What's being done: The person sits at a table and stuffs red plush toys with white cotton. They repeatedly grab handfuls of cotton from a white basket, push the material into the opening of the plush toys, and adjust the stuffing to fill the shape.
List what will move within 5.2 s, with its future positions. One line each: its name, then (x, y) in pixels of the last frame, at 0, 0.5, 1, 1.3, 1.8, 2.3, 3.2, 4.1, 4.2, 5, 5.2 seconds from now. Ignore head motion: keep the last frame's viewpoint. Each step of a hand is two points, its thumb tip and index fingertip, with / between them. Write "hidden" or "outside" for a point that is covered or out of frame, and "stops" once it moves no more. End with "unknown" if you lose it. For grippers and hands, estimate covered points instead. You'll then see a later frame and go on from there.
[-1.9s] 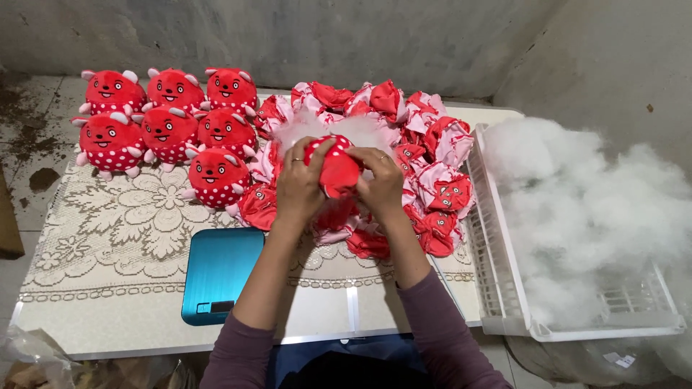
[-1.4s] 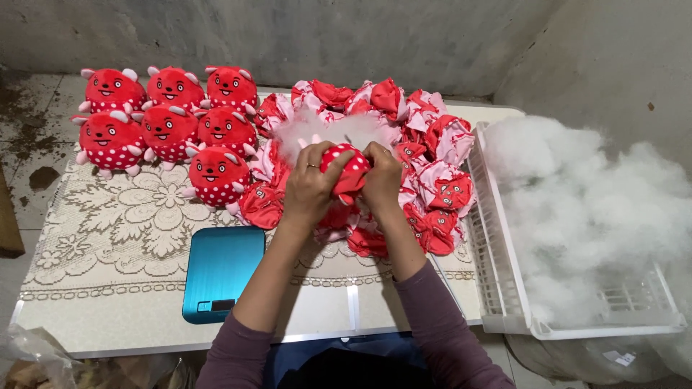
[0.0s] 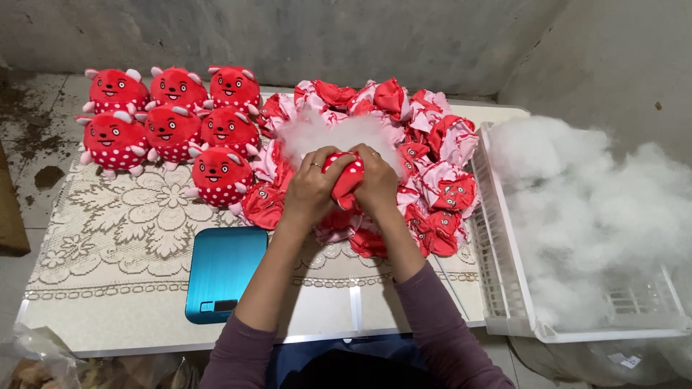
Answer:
red polka-dot plush toy: (343, 177) (335, 154) (332, 167) (330, 185) (332, 187) (333, 187) (342, 176) (344, 153) (344, 158) (327, 149) (342, 160)
wad of white cotton stuffing: (339, 136) (339, 136) (339, 136) (339, 136) (340, 139) (343, 141) (364, 137) (347, 129) stops
left hand: (341, 190)/(349, 157) (338, 163)/(326, 127) (340, 187)/(336, 141) (326, 195)/(325, 159) (349, 207)/(374, 153) (360, 203)/(373, 170) (339, 173)/(343, 152) (335, 175)/(332, 142) (342, 180)/(341, 148) (338, 163)/(329, 133) (348, 179)/(351, 150)
right hand: (346, 179)/(349, 159) (344, 174)/(350, 132) (346, 172)/(335, 154) (346, 179)/(341, 160) (369, 174)/(375, 164) (371, 181)/(367, 179) (383, 161)/(393, 146) (355, 166)/(350, 133) (346, 154)/(343, 136) (347, 173)/(349, 147) (354, 176)/(352, 121)

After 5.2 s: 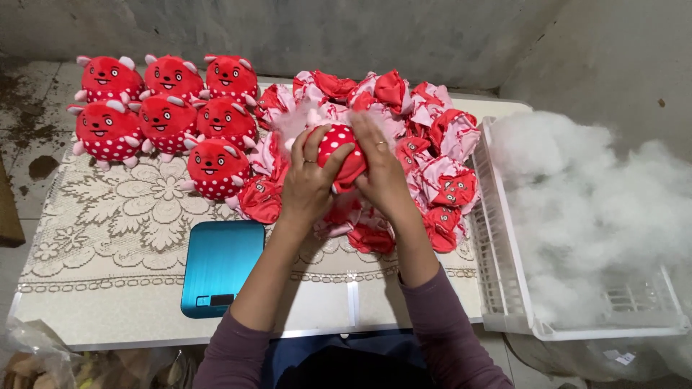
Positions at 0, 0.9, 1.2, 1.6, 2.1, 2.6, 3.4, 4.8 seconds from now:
red polka-dot plush toy: (339, 157) (335, 153) (342, 169) (351, 152) (341, 157) (350, 161) (354, 153) (352, 177)
left hand: (346, 175)/(349, 146) (327, 177)/(332, 136) (334, 183)/(349, 150) (344, 189)/(337, 139) (353, 181)/(336, 147) (354, 175)/(352, 145) (359, 194)/(361, 148) (341, 183)/(358, 159)
right hand: (352, 173)/(350, 116) (351, 173)/(367, 110) (364, 163)/(340, 126) (365, 155)/(368, 135) (341, 181)/(340, 131) (358, 168)/(369, 141) (356, 159)/(373, 136) (363, 163)/(349, 132)

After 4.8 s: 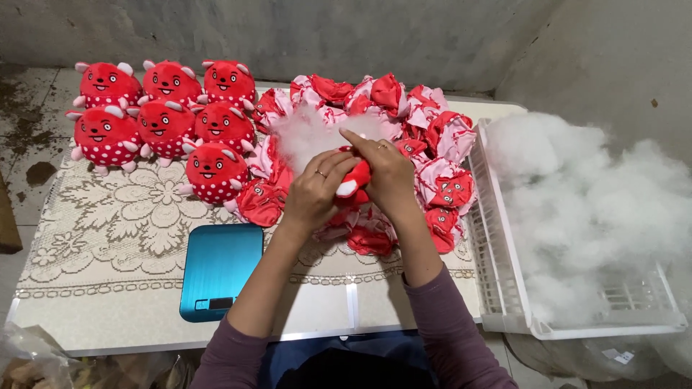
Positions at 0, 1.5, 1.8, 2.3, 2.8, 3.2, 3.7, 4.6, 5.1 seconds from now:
red polka-dot plush toy: (350, 178) (335, 170) (344, 178) (334, 182) (339, 187) (340, 187) (337, 181) (341, 163) (349, 170)
wad of white cotton stuffing: (329, 135) (329, 135) (329, 135) (329, 135) (342, 143) (345, 145) (363, 145) (337, 132) (337, 132)
left hand: (340, 184)/(356, 160) (322, 181)/(335, 145) (335, 187)/(352, 156) (330, 203)/(332, 151) (347, 215)/(360, 164) (345, 209)/(357, 175) (338, 200)/(344, 178) (351, 180)/(347, 191) (352, 189)/(350, 177)
right hand: (361, 164)/(347, 133) (350, 181)/(339, 136) (358, 163)/(343, 145) (362, 177)/(360, 139) (369, 189)/(366, 173) (378, 184)/(364, 170) (400, 156)/(408, 130) (363, 185)/(355, 123) (363, 179)/(356, 142)

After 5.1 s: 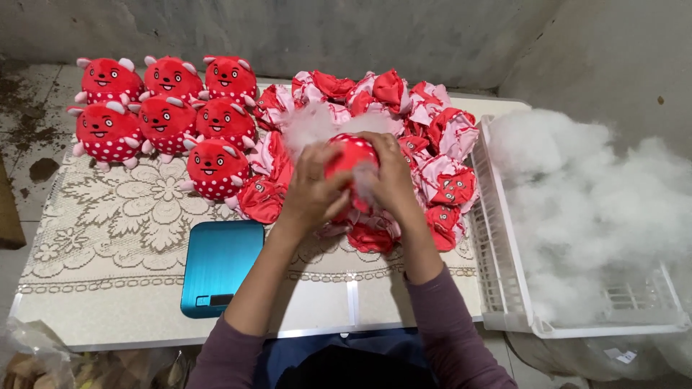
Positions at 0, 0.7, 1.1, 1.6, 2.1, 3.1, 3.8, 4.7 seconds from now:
red polka-dot plush toy: (348, 168) (333, 162) (335, 166) (335, 166) (336, 169) (338, 172) (341, 170) (345, 164)
left hand: (351, 186)/(349, 174) (315, 158)/(319, 136) (314, 194)/(326, 137) (320, 160)/(332, 137) (317, 188)/(330, 136) (326, 192)/(335, 133) (326, 193)/(336, 136) (335, 187)/(341, 135)
right hand: (362, 176)/(355, 139) (333, 208)/(326, 149) (351, 183)/(339, 153) (339, 196)/(325, 147) (348, 178)/(339, 157) (335, 186)/(335, 160) (343, 175)/(341, 155) (358, 164)/(359, 147)

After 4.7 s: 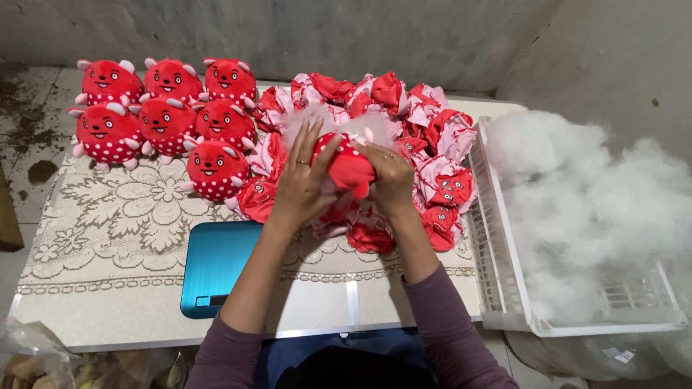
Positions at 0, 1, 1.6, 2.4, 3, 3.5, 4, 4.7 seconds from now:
red polka-dot plush toy: (345, 164) (342, 160) (336, 155) (337, 166) (343, 151) (338, 169) (333, 156) (338, 158)
left hand: (335, 187)/(341, 135) (335, 165)/(334, 161) (334, 163)/(338, 143) (340, 166)/(349, 147) (322, 157)/(333, 140) (341, 185)/(346, 148) (343, 181)/(322, 129) (347, 176)/(345, 144)
right hand: (358, 164)/(358, 147) (346, 167)/(349, 138) (345, 175)/(347, 176) (343, 181)/(340, 133) (361, 164)/(369, 137) (350, 157)/(344, 137) (347, 180)/(345, 130) (337, 160)/(344, 137)

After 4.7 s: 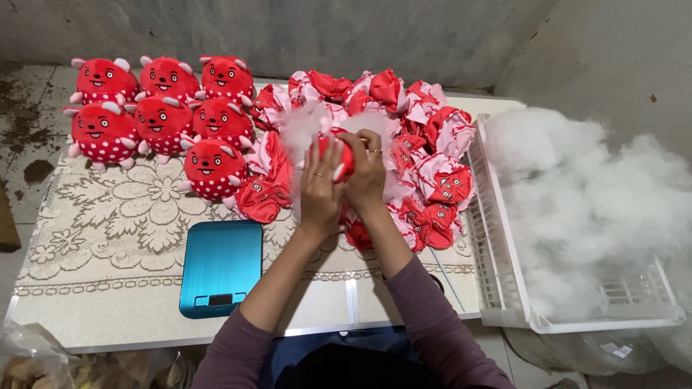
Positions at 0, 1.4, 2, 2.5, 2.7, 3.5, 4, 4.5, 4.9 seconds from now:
red polka-dot plush toy: (336, 157) (326, 157) (332, 141) (326, 158) (322, 174) (327, 177) (323, 174) (313, 175) (317, 166)
wad of white cotton stuffing: (339, 128) (339, 128) (339, 128) (339, 128) (339, 128) (345, 131) (340, 136) (351, 153) (365, 148)
left hand: (346, 174)/(344, 143) (314, 163)/(322, 140) (338, 176)/(331, 132) (333, 175)/(337, 135) (325, 190)/(323, 148) (332, 196)/(348, 140) (334, 193)/(354, 153) (334, 182)/(342, 164) (331, 179)/(327, 136)
right hand: (335, 158)/(342, 135) (332, 164)/(334, 134) (338, 163)/(355, 127) (336, 168)/(328, 153) (335, 187)/(320, 167) (363, 185)/(352, 151) (358, 169)/(354, 161) (371, 166)/(366, 153) (413, 138)/(425, 123)

